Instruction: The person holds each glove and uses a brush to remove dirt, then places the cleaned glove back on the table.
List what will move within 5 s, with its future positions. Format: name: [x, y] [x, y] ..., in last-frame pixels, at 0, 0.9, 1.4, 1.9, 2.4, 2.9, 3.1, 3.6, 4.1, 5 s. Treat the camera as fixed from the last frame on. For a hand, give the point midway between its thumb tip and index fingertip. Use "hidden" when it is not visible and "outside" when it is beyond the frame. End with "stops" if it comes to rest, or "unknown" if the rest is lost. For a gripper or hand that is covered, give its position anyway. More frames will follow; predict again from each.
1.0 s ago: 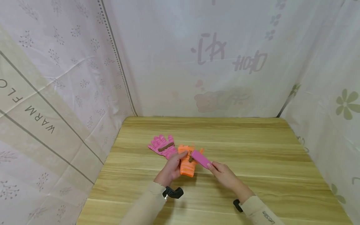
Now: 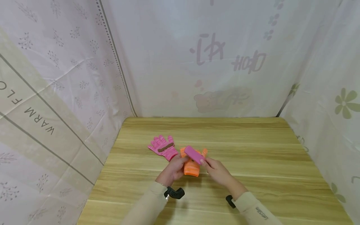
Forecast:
pink brush: [195, 156] [195, 160] [196, 161] [197, 162] [200, 162] [203, 158] [201, 157] [195, 157] [197, 159] [200, 160]
left hand: [200, 154] [198, 158] [196, 158] [194, 156] [193, 154] [193, 153] [196, 153] [202, 157] [198, 157] [195, 154]
right hand: [207, 164] [207, 167] [210, 169] [211, 170] [212, 169] [215, 166] [213, 166] [207, 166] [209, 167] [212, 168]

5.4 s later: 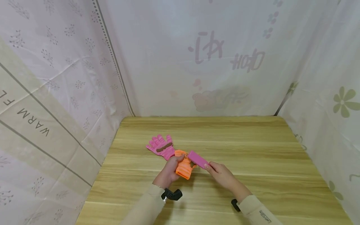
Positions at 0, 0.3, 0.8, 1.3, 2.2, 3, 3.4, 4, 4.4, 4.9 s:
pink brush: [200, 161] [200, 161] [199, 161] [196, 160] [196, 162] [201, 162] [204, 161] [208, 159] [198, 155] [197, 157]

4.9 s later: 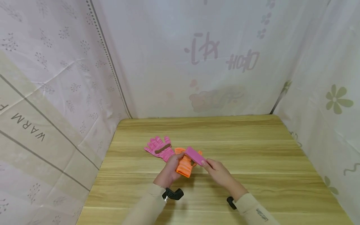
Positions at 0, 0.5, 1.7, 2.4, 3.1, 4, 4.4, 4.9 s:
orange knit glove: [186, 162] [185, 162] [186, 160] [187, 160] [194, 169] [198, 175] stops
pink brush: [196, 157] [200, 158] [207, 158] [212, 155] [205, 156] [196, 156] stops
brown clump of dirt: [192, 162] [193, 161] [198, 157] [203, 147] hidden [203, 149] stops
left hand: [195, 151] [193, 152] [193, 151] [193, 151] [201, 157] [207, 162] [207, 163] [210, 164]
right hand: [208, 165] [211, 165] [219, 166] [225, 164] [215, 168] [205, 167] stops

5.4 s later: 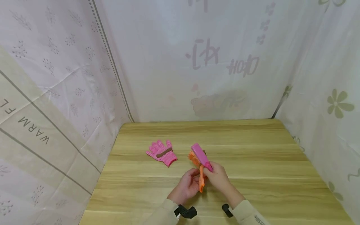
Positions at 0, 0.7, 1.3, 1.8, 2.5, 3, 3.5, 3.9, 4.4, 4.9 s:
orange knit glove: [200, 171] [200, 169] [199, 168] [197, 168] [196, 166] [197, 171] [197, 170] [195, 171] [193, 168] [193, 167]
pink brush: [201, 157] [209, 155] [211, 155] [208, 158] [202, 159] [197, 160] [194, 161] [195, 162] stops
left hand: [207, 169] [203, 164] [200, 159] [199, 157] [196, 157] [200, 158] [199, 158] [196, 158] [191, 158] [191, 157]
right hand: [211, 170] [214, 168] [219, 169] [218, 171] [210, 172] [206, 167] [204, 168] [205, 169] [210, 172] [210, 172]

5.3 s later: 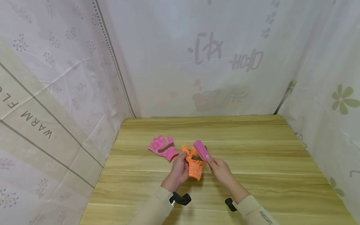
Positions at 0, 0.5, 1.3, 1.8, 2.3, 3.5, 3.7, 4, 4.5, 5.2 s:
pink brush: [203, 152] [196, 154] [196, 154] [198, 156] [198, 156] [195, 154] [196, 154] [197, 156] [200, 158] [200, 157]
right hand: [214, 162] [206, 161] [206, 163] [209, 163] [210, 164] [205, 162] [206, 160] [208, 164] [211, 165] [211, 166]

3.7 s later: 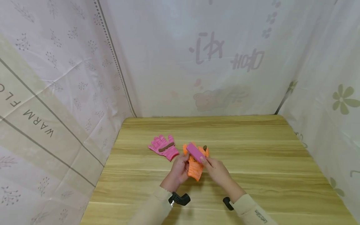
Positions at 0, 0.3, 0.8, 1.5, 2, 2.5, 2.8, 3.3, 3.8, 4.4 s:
orange knit glove: [196, 163] [194, 163] [189, 161] [190, 161] [195, 163] [192, 163] stops
left hand: [199, 150] [198, 151] [192, 150] [196, 150] [203, 153] [199, 153] [197, 151] [197, 151] [202, 152] [198, 153]
right hand: [206, 160] [208, 163] [211, 165] [211, 165] [207, 162] [207, 164] [209, 163] [211, 162] [207, 163] [209, 165]

